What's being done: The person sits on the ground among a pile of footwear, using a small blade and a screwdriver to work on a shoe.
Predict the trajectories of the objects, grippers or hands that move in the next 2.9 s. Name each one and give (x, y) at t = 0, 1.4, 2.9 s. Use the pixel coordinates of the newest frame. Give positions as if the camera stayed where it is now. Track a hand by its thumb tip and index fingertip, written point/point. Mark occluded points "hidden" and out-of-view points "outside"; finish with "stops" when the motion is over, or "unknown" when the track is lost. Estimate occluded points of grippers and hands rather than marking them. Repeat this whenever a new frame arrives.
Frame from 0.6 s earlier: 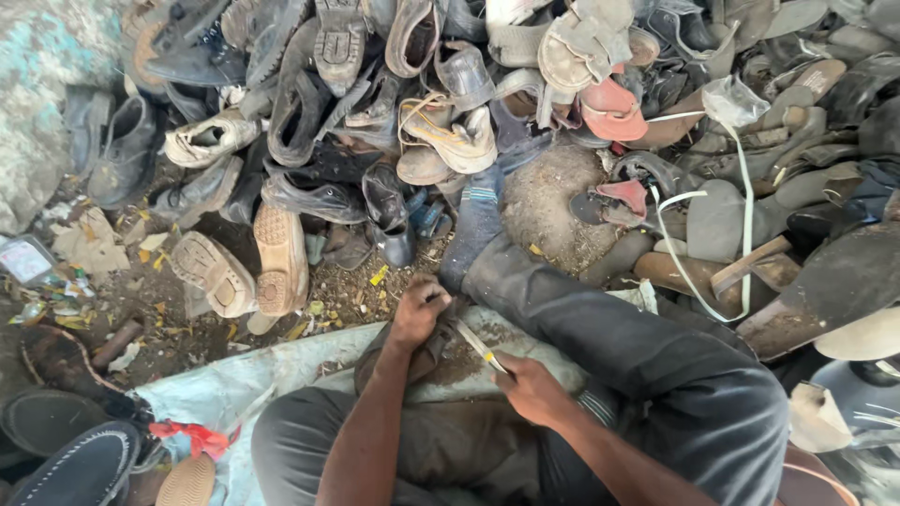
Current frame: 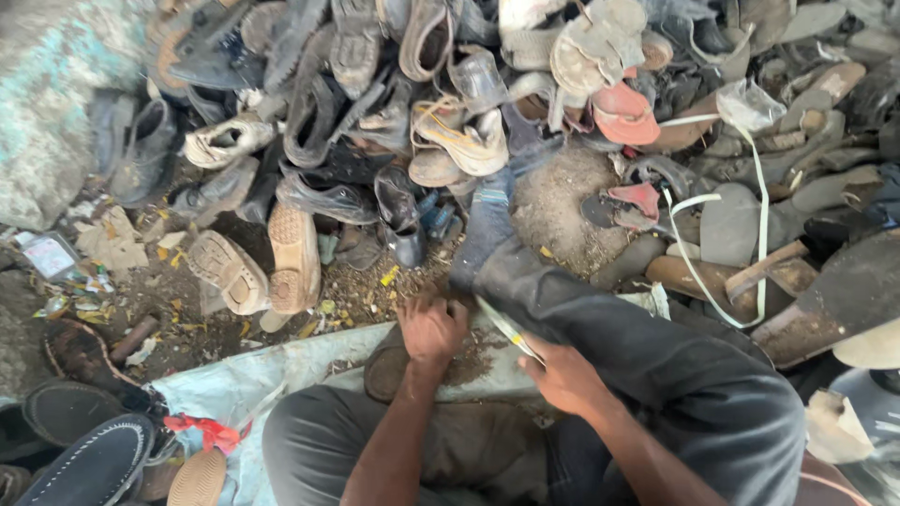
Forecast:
small blade with yellow band: (509, 332) (464, 300) (469, 335)
left hand: (453, 303)/(442, 305) (442, 306)/(441, 314) (420, 294)/(433, 296)
right hand: (522, 362)/(520, 334) (483, 331)/(485, 329) (484, 358)/(483, 357)

